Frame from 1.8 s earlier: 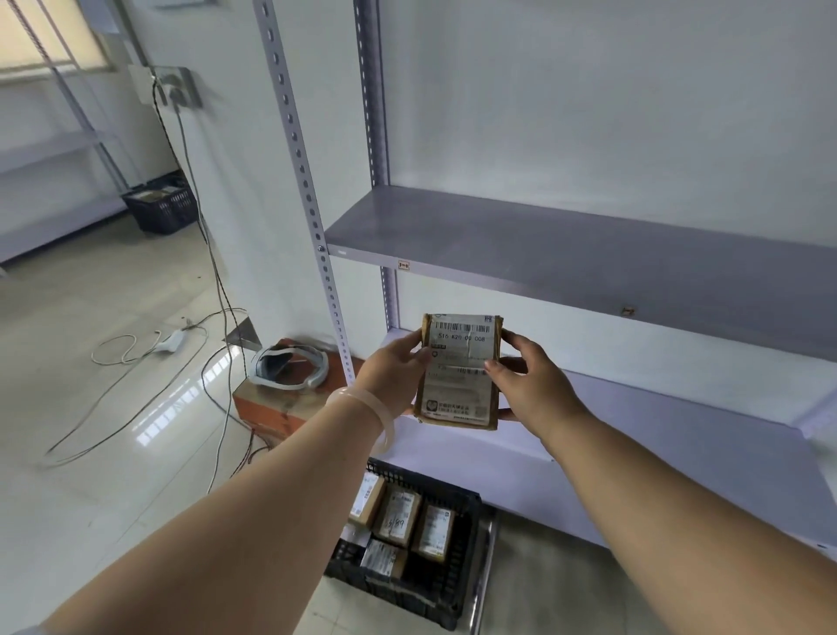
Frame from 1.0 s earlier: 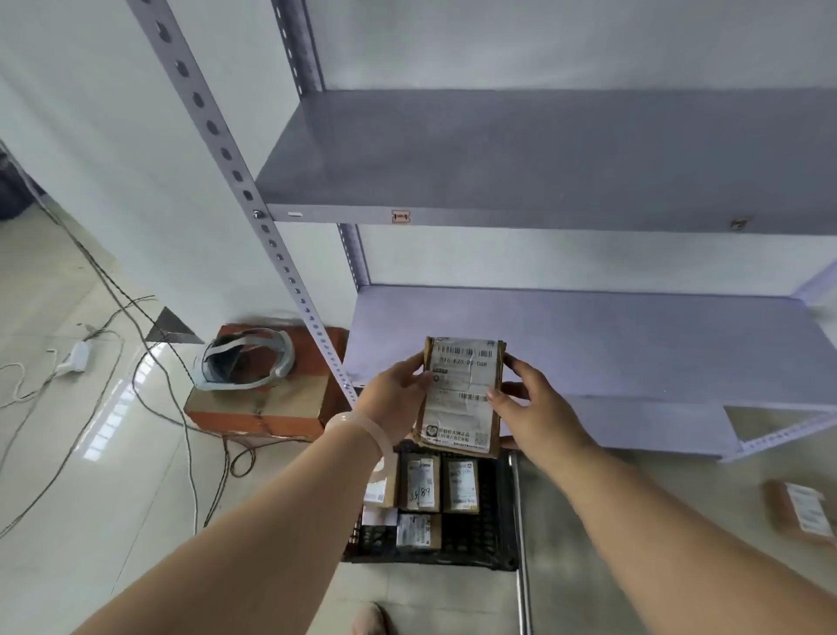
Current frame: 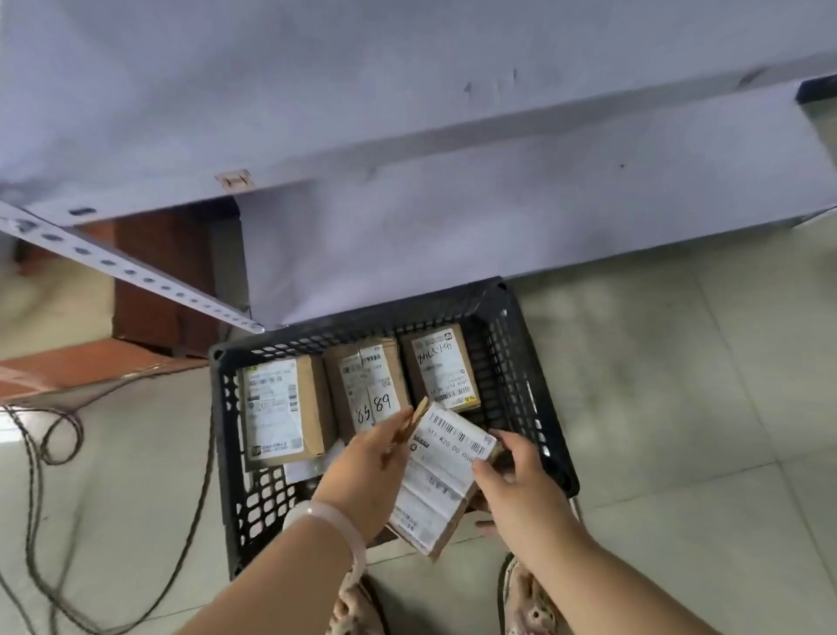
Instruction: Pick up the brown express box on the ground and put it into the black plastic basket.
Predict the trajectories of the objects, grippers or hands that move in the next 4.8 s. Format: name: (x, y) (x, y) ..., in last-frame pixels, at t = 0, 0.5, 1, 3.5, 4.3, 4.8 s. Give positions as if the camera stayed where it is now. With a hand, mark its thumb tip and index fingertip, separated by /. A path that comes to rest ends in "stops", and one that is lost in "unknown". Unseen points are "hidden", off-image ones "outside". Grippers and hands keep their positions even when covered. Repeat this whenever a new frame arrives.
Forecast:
brown box with creased white label: (437, 477) (405, 466) (397, 469) hidden hidden hidden
left hand: (405, 439)/(418, 405) (396, 440)/(403, 415) (388, 442)/(393, 412) unknown
right hand: (470, 460)/(481, 432) (439, 467)/(450, 467) (432, 463)/(438, 463) unknown

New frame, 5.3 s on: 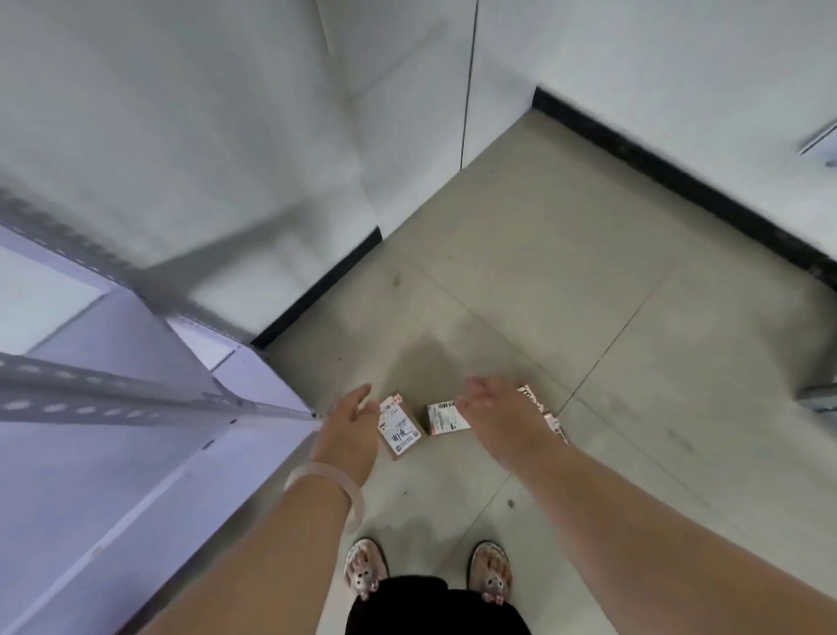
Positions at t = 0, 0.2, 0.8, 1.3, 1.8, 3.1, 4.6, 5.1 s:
brown box with 2-2 sticker: (399, 426) (399, 426) (399, 426) (406, 419) (423, 297) hidden hidden outside
left hand: (374, 399)/(377, 381) (378, 414)/(381, 401) (377, 428)/(363, 413) (376, 415)/(373, 392) (356, 277)/(351, 237) unknown
right hand: (460, 397)/(465, 377) (436, 409)/(436, 403) (412, 420)/(416, 403) (417, 400)/(416, 395) (454, 259)/(456, 252) unknown

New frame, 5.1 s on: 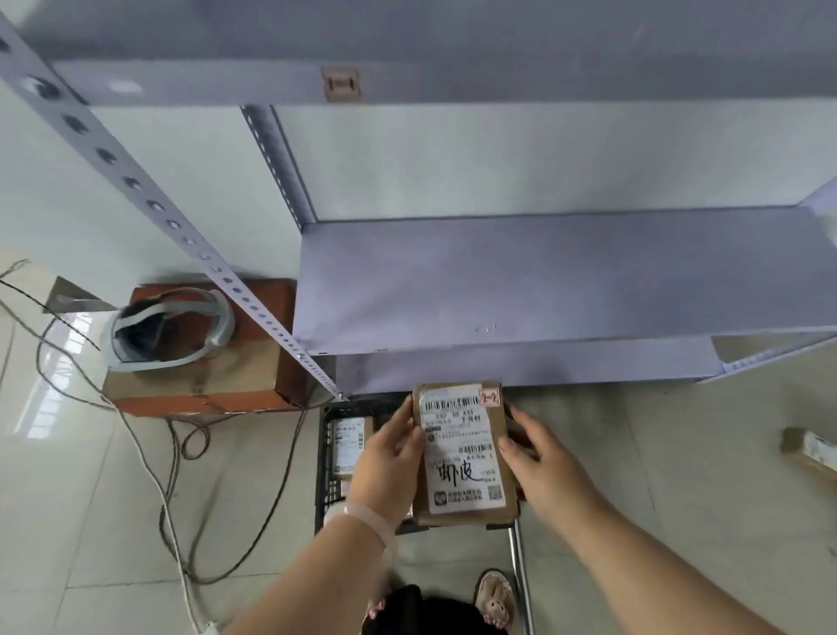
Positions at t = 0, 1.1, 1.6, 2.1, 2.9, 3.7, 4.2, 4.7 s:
brown box with 2-2 sticker: (463, 452) (452, 435) (443, 437) (448, 442) (448, 442) hidden hidden hidden
left hand: (420, 427)/(415, 392) (442, 439)/(432, 417) (437, 443)/(424, 421) (434, 427)/(418, 408) (564, 401)/(556, 342) unknown
right hand: (496, 439)/(498, 403) (466, 438)/(469, 421) (458, 452)/(461, 426) (461, 435)/(469, 410) (687, 440)/(698, 393) unknown

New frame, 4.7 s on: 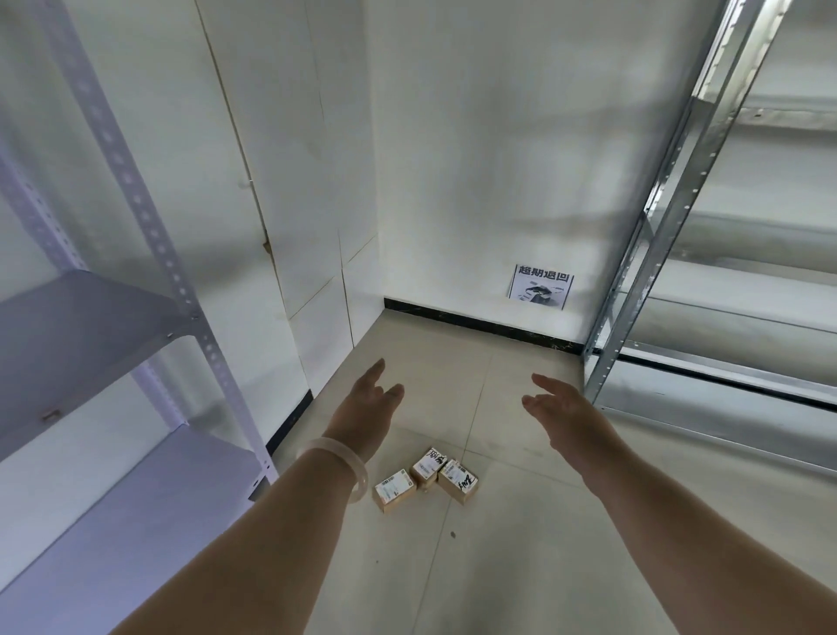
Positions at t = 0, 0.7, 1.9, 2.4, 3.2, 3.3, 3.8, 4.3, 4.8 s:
brown box with 2-1 sticker and bold scribble: (458, 481) (458, 481) (458, 481) (459, 496) (453, 346) (451, 315) (427, 217) (338, 344) hidden
left hand: (399, 385)/(383, 360) (434, 323)/(422, 313) (444, 482)/(437, 477) (446, 486)/(439, 477) (433, 339)/(437, 327) (430, 309)/(437, 295) (392, 213)/(395, 190) (280, 363)/(271, 320) unknown
right hand: (521, 395)/(527, 375) (505, 333)/(506, 324) (468, 471)/(466, 464) (466, 482)/(462, 479) (473, 339)/(463, 326) (473, 309)/(462, 295) (456, 202)/(439, 181) (371, 299)/(339, 285) outside

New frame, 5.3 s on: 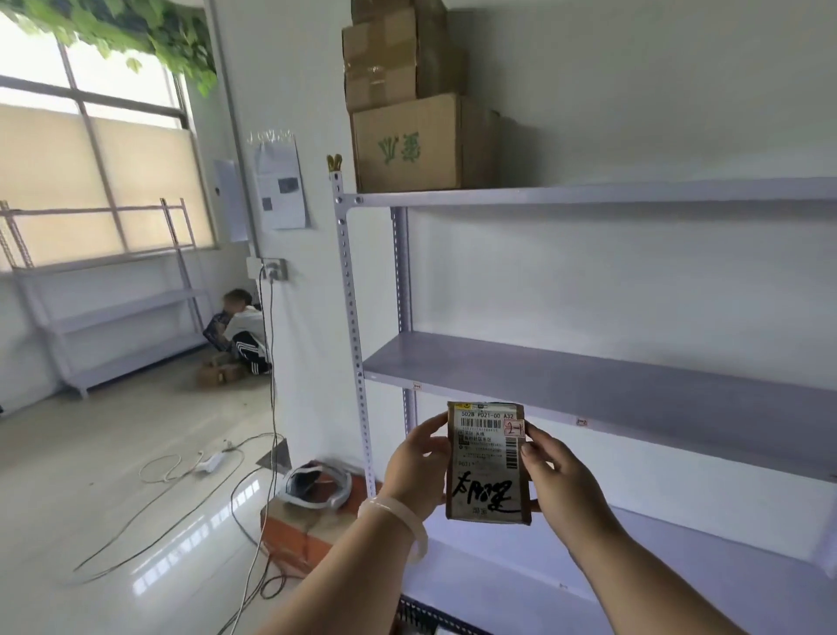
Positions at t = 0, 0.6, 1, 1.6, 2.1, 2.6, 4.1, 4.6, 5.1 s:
brown box with 2-1 sticker and bold scribble: (488, 462) (485, 445) (462, 462) (398, 576) outside outside outside outside outside
left hand: (442, 452)/(455, 417) (452, 434)/(457, 409) (434, 447)/(441, 429) (377, 563)/(390, 546) outside/(392, 619) (393, 633)/(400, 613) (393, 629)/(400, 609) outside outside
right hand: (527, 442)/(516, 419) (518, 430)/(509, 413) (487, 453)/(484, 439) (412, 569)/(423, 559) outside outside/(429, 630) outside/(426, 622) outside outside

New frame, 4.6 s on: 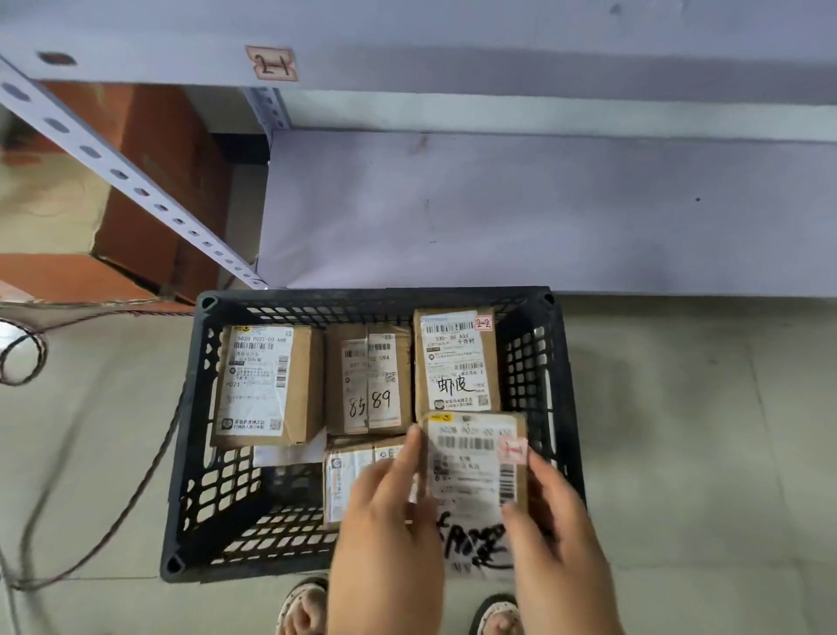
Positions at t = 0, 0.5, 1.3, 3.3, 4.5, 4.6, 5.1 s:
brown box with 2-1 sticker and bold scribble: (473, 491) (526, 482) (528, 487) (468, 469) (472, 470) (471, 477) (471, 477)
left hand: (432, 495)/(428, 410) (480, 469)/(474, 415) (505, 469)/(518, 411) (441, 459)/(410, 440) (445, 476)/(412, 434) (434, 467)/(406, 438) unknown
right hand: (493, 503)/(505, 449) (552, 494)/(538, 456) (565, 492)/(603, 466) (505, 477)/(504, 477) (527, 450)/(534, 403) (545, 447)/(551, 397) unknown

